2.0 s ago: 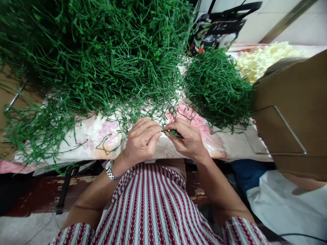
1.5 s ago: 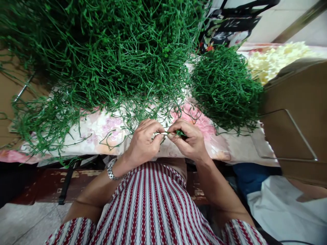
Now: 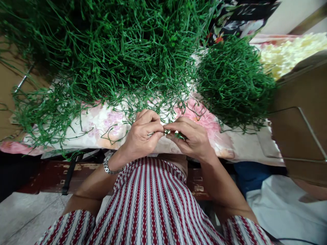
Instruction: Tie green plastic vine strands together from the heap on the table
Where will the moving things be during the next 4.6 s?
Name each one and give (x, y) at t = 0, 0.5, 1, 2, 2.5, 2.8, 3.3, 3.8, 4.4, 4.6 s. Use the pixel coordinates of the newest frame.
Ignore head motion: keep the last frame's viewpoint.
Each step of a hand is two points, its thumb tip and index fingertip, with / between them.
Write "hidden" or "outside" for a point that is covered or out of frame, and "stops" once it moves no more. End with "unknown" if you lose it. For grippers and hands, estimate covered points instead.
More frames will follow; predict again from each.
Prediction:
green plastic vine strand: (170, 133) (168, 139) (167, 140) (164, 128) (161, 126) (160, 128) (159, 131) (162, 135) (166, 145) (234, 82)
left hand: (160, 129)/(163, 134) (158, 132)/(161, 138) (156, 135)/(155, 143) (156, 126)/(160, 129) (153, 126)/(155, 131) (154, 127)/(154, 132) (155, 128)/(157, 133) (155, 128)/(156, 133) (152, 139)/(153, 146) (155, 134)/(158, 140)
right hand: (169, 135)/(164, 129) (164, 141)/(164, 140) (172, 138)/(169, 142) (162, 129)/(163, 129) (163, 125)/(160, 125) (164, 128)/(159, 127) (163, 131)/(161, 133) (158, 133)/(161, 135) (173, 143)/(172, 145) (227, 80)/(220, 85)

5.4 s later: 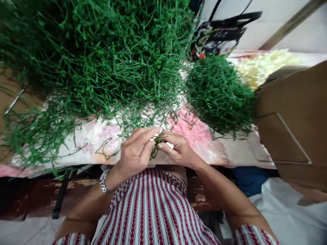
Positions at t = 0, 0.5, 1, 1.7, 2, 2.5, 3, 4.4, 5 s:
green plastic vine strand: (157, 143) (155, 144) (157, 148) (154, 166) (155, 146) (156, 158) (157, 142) (149, 135) (156, 139)
left hand: (150, 141)/(159, 130) (154, 145)/(156, 144) (153, 149)/(150, 155) (144, 159)/(141, 166) (151, 144)/(146, 151) (148, 155)/(144, 162) (151, 141)/(145, 147) (144, 122)/(138, 125) (150, 136)/(153, 134)
right hand: (158, 146)/(158, 148) (159, 147)/(156, 146) (158, 151)/(156, 151) (164, 159)/(164, 164) (157, 148)/(157, 144) (156, 158)/(161, 161) (168, 138)/(166, 139) (166, 136)/(160, 138) (150, 142)/(153, 140)

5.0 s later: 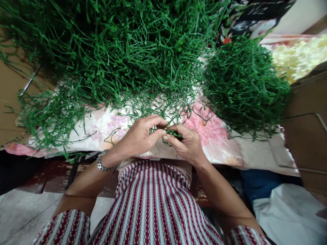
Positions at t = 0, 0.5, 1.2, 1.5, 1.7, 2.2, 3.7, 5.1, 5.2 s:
green plastic vine strand: (170, 133) (168, 137) (170, 148) (169, 146) (172, 138) (170, 159) (170, 140) (182, 130) (182, 132)
left hand: (164, 129)/(168, 127) (159, 132)/(161, 138) (161, 143)/(155, 149) (158, 141)/(153, 147) (162, 137)/(162, 141) (156, 151)/(157, 158) (162, 141)/(160, 140) (160, 144)/(157, 150) (159, 147)/(155, 153)
right hand: (163, 135)/(166, 134) (161, 140)/(165, 141) (164, 152)/(170, 152) (171, 154)/(178, 154) (167, 147)/(165, 134) (169, 151)/(172, 154) (167, 141)/(165, 141) (176, 130)/(174, 135) (176, 130)/(174, 137)

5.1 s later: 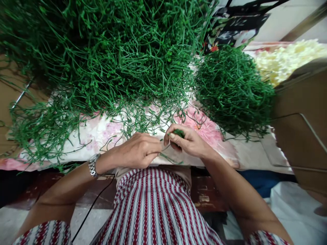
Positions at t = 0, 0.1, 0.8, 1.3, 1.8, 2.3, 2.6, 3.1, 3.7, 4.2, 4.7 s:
green plastic vine strand: (175, 135) (176, 138) (168, 178) (284, 85) hidden hidden hidden hidden hidden hidden hidden
branched green plastic vine strand: hidden hidden hidden hidden (182, 119) (170, 131) (172, 131) (173, 136) (164, 141) stops
left hand: (155, 151)/(152, 157) (154, 154)/(150, 160) (151, 171)/(151, 180) (156, 143)/(155, 149) (182, 120)/(175, 129) (163, 131)/(168, 131) (171, 136)/(172, 130) (165, 134)/(163, 136) (165, 147)/(161, 146) (167, 144)/(166, 143) (169, 144)/(164, 143)
right hand: (169, 136)/(168, 141) (169, 137)/(168, 143) (168, 172)/(168, 175) (260, 87)/(258, 84) (187, 133)/(182, 124) (173, 137)/(171, 134) (168, 145)/(168, 144) (164, 144)/(162, 148) (163, 149)/(161, 150) (164, 144)/(162, 139) (167, 153)/(168, 159)

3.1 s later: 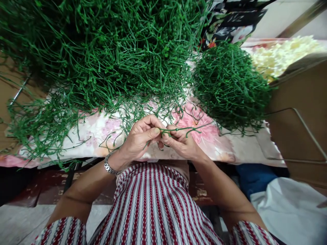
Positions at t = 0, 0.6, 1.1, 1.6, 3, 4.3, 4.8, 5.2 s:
branched green plastic vine strand: (171, 130) (163, 135) (165, 135) (163, 136) (156, 144) (154, 136) (153, 137) (156, 142)
left hand: (163, 127)/(161, 129) (163, 139)/(160, 139) (165, 138)/(164, 137) (167, 137)/(162, 137) (162, 133)/(157, 135) (148, 136)/(149, 136) (147, 136)/(150, 138) (149, 143)/(154, 146)
right hand: (162, 138)/(161, 142) (162, 142)/(159, 144) (163, 139)/(161, 133) (165, 146)/(166, 153) (157, 160)/(160, 163) (158, 138)/(158, 140) (158, 148)/(155, 138) (153, 147)/(150, 137)

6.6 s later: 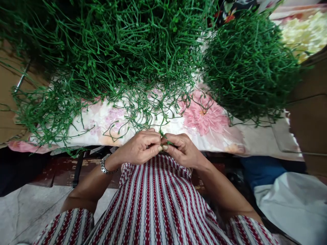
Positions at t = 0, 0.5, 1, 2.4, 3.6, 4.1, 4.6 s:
branched green plastic vine strand: (163, 138) (165, 136) (167, 134) (173, 121) (154, 122) (140, 126) outside
left hand: (162, 146)/(151, 152) (164, 131)/(162, 137) (164, 127)/(168, 121) (171, 117)/(173, 120) (153, 108)/(156, 112) (146, 112)/(149, 120) (14, 117)/(22, 118)
right hand: (162, 146)/(164, 150) (167, 133)/(165, 133) (166, 132)/(164, 128) (188, 131)/(182, 135) unknown

